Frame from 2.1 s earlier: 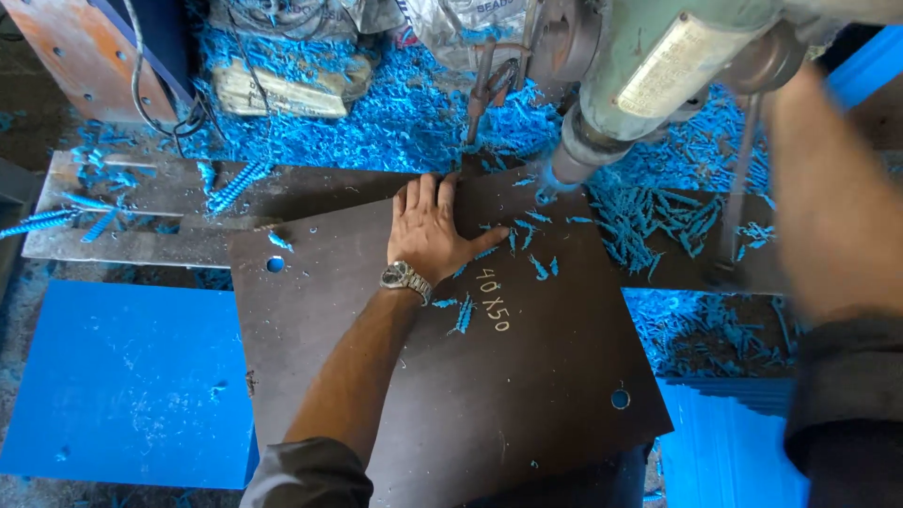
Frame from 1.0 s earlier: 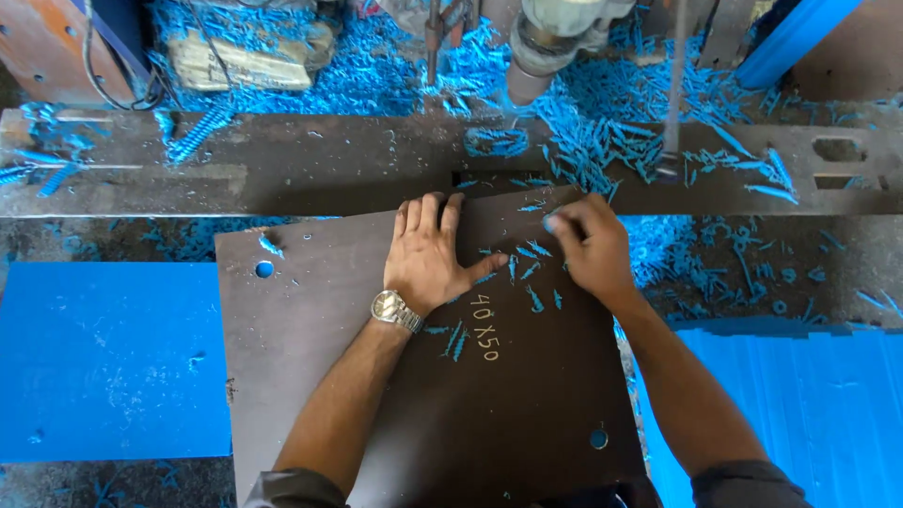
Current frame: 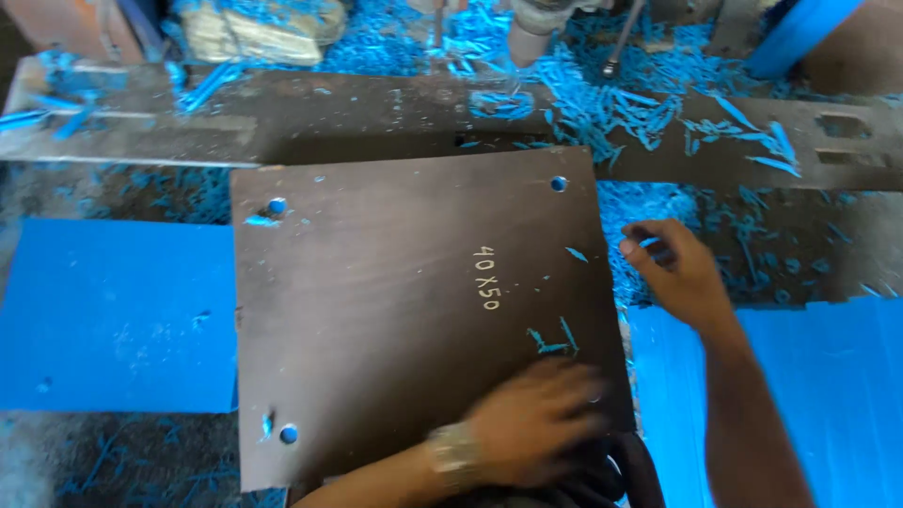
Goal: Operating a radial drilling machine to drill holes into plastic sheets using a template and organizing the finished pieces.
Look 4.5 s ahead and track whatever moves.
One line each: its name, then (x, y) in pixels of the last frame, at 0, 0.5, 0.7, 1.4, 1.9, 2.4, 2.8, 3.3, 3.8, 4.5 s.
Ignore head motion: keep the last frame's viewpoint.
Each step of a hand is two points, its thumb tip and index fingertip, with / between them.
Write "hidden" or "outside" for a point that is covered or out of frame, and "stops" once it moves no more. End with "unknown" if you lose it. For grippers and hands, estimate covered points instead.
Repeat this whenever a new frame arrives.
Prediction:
brown 40x50 template board with plastic sheet: (427, 313) (464, 319) (452, 272) (379, 257) (362, 291) (394, 282) (395, 281) (415, 271) (437, 262) (446, 257)
metal drill feed handle: (624, 35) (624, 35) (624, 35) (624, 35) (624, 35) (624, 35) outside outside outside outside
left hand: (560, 471)/(589, 425) (388, 470)/(390, 416) (338, 423)/(312, 372) (254, 354)/(205, 336) (243, 357)/(197, 318) (279, 342)/(232, 298) (276, 336)/(228, 295) (295, 302)/(245, 263) (321, 278)/(279, 240) (331, 280)/(289, 242)
right hand: (627, 247)/(632, 232) (597, 216)/(619, 238) (596, 221)/(620, 229) (572, 210)/(568, 233) (561, 381)/(549, 368) (640, 134)/(641, 123) (603, 94)/(630, 74) (809, 7)/outside unknown

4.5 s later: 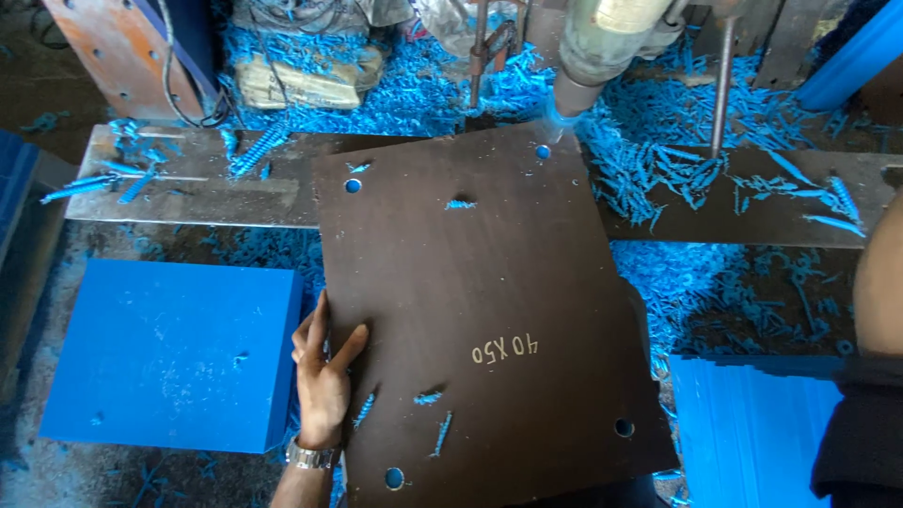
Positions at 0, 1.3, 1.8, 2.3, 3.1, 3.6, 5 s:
brown 40x50 template board with plastic sheet: (480, 310) (501, 299) (462, 310) (468, 305) (481, 314) stops
metal drill feed handle: (724, 87) (713, 81) (705, 89) (703, 88) (691, 84) (681, 62) (694, 98)
left hand: (364, 334)/(325, 294) (380, 285)/(347, 260) (338, 309)/(309, 278) (423, 200)/(382, 147) (458, 175)/(417, 138) stops
right hand: (787, 122)/(816, 102) (894, 148)/outside (883, 183)/(883, 181) outside/(897, 196) outside outside/(878, 150) (649, 171)/(665, 176)

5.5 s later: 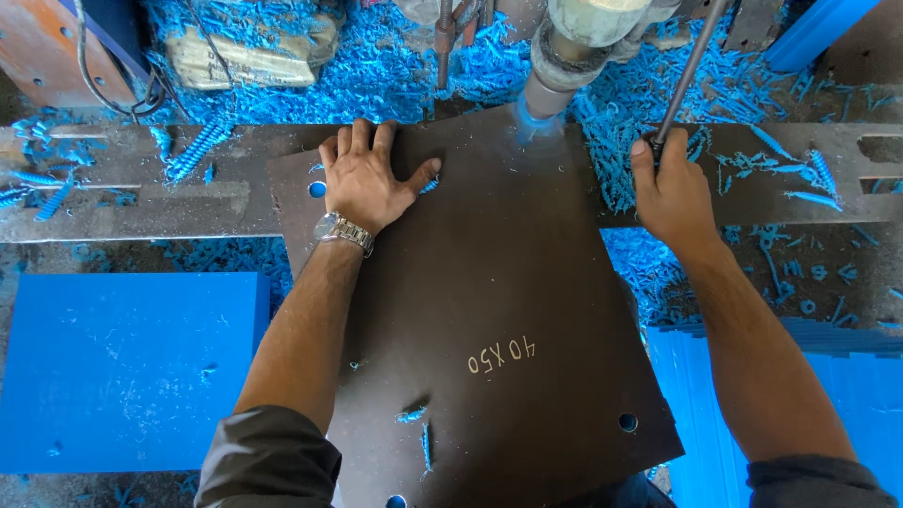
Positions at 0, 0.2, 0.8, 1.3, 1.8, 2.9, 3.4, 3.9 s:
metal drill feed handle: (687, 73) (688, 72) (685, 67) (682, 62) (678, 54) (675, 46) (675, 40) (686, 22)
right hand: (636, 148)/(655, 150) (636, 141)/(657, 142) (632, 130)/(664, 120) (629, 117)/(662, 112) (627, 102)/(671, 94) (621, 88)/(663, 78) (622, 82)/(672, 61) (625, 79)/(664, 46)

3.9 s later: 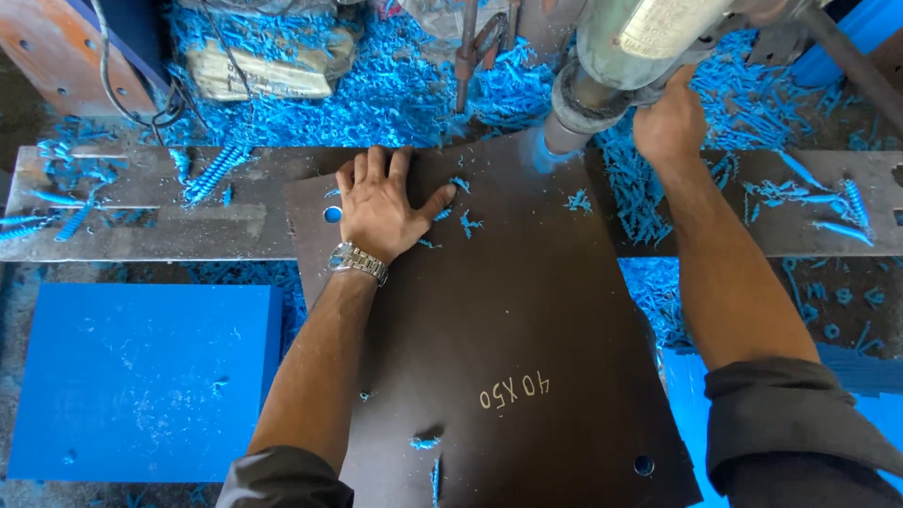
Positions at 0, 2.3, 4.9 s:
brown 40x50 template board with plastic sheet: (480, 346) (472, 340) (433, 290)
left hand: (451, 193)/(403, 147) (443, 191)/(395, 148) (417, 147)/(370, 100)

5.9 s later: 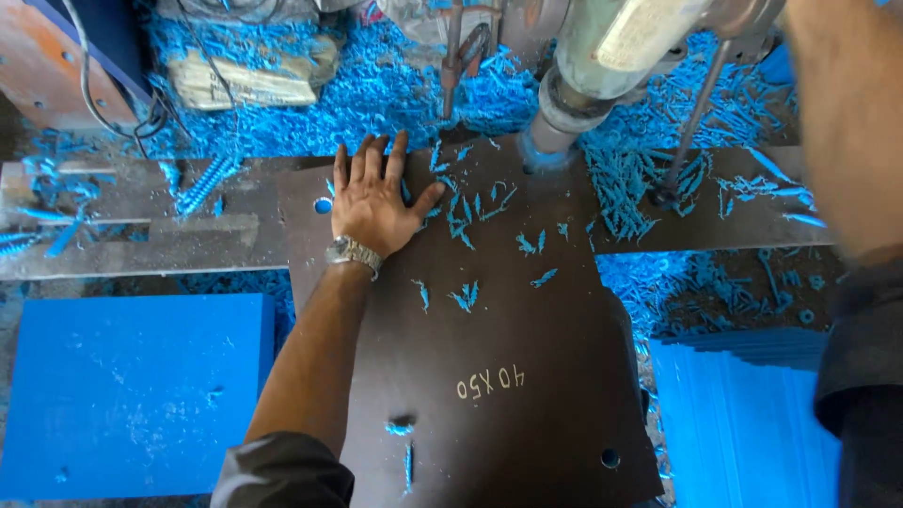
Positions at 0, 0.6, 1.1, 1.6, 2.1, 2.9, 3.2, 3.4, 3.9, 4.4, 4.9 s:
brown 40x50 template board with plastic sheet: (463, 336) (452, 347) (443, 349) (431, 354) (420, 358) (434, 329) (435, 328) (432, 325) (471, 308) (454, 323) (441, 323)
metal drill feed handle: (701, 110) (713, 87) (728, 68) (729, 62) (721, 79) (738, 69) (736, 67) (729, 66) (728, 65) (730, 84) (710, 81)
left hand: (442, 186)/(398, 129) (503, 275)/(480, 245) outside/(624, 486) unknown
right hand: outside/(732, 11) (746, 104)/(691, 170) (760, 90)/(698, 148) (760, 87)/(700, 138) (756, 90)/(700, 140) (773, 97)/(710, 150) (767, 95)/(706, 149) (763, 93)/(703, 145) (756, 91)/(700, 144) (762, 87)/(701, 132) outside

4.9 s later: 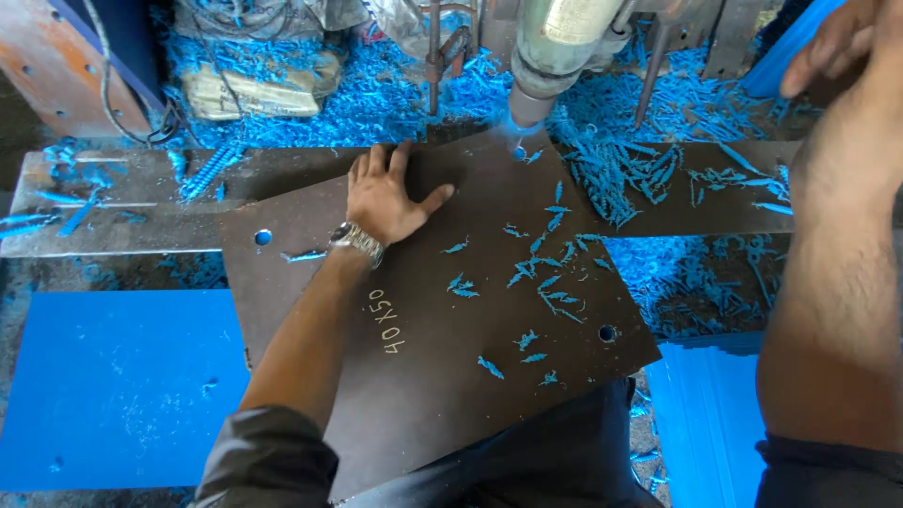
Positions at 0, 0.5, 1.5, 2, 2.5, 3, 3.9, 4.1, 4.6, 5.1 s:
metal drill feed handle: (653, 71) (721, 81) (682, 100) (675, 95) (666, 95) (663, 88) (658, 81) (658, 78) (652, 74) (647, 71)
right hand: (891, 45)/(835, 89) (753, 152)/(755, 127) (654, 178)/(652, 176) (636, 172)/(639, 174) (620, 164)/(631, 168) (620, 150)/(632, 157) (613, 128)/(647, 117) (612, 125)/(652, 112) (608, 111)/(650, 98) (609, 105)/(656, 80)

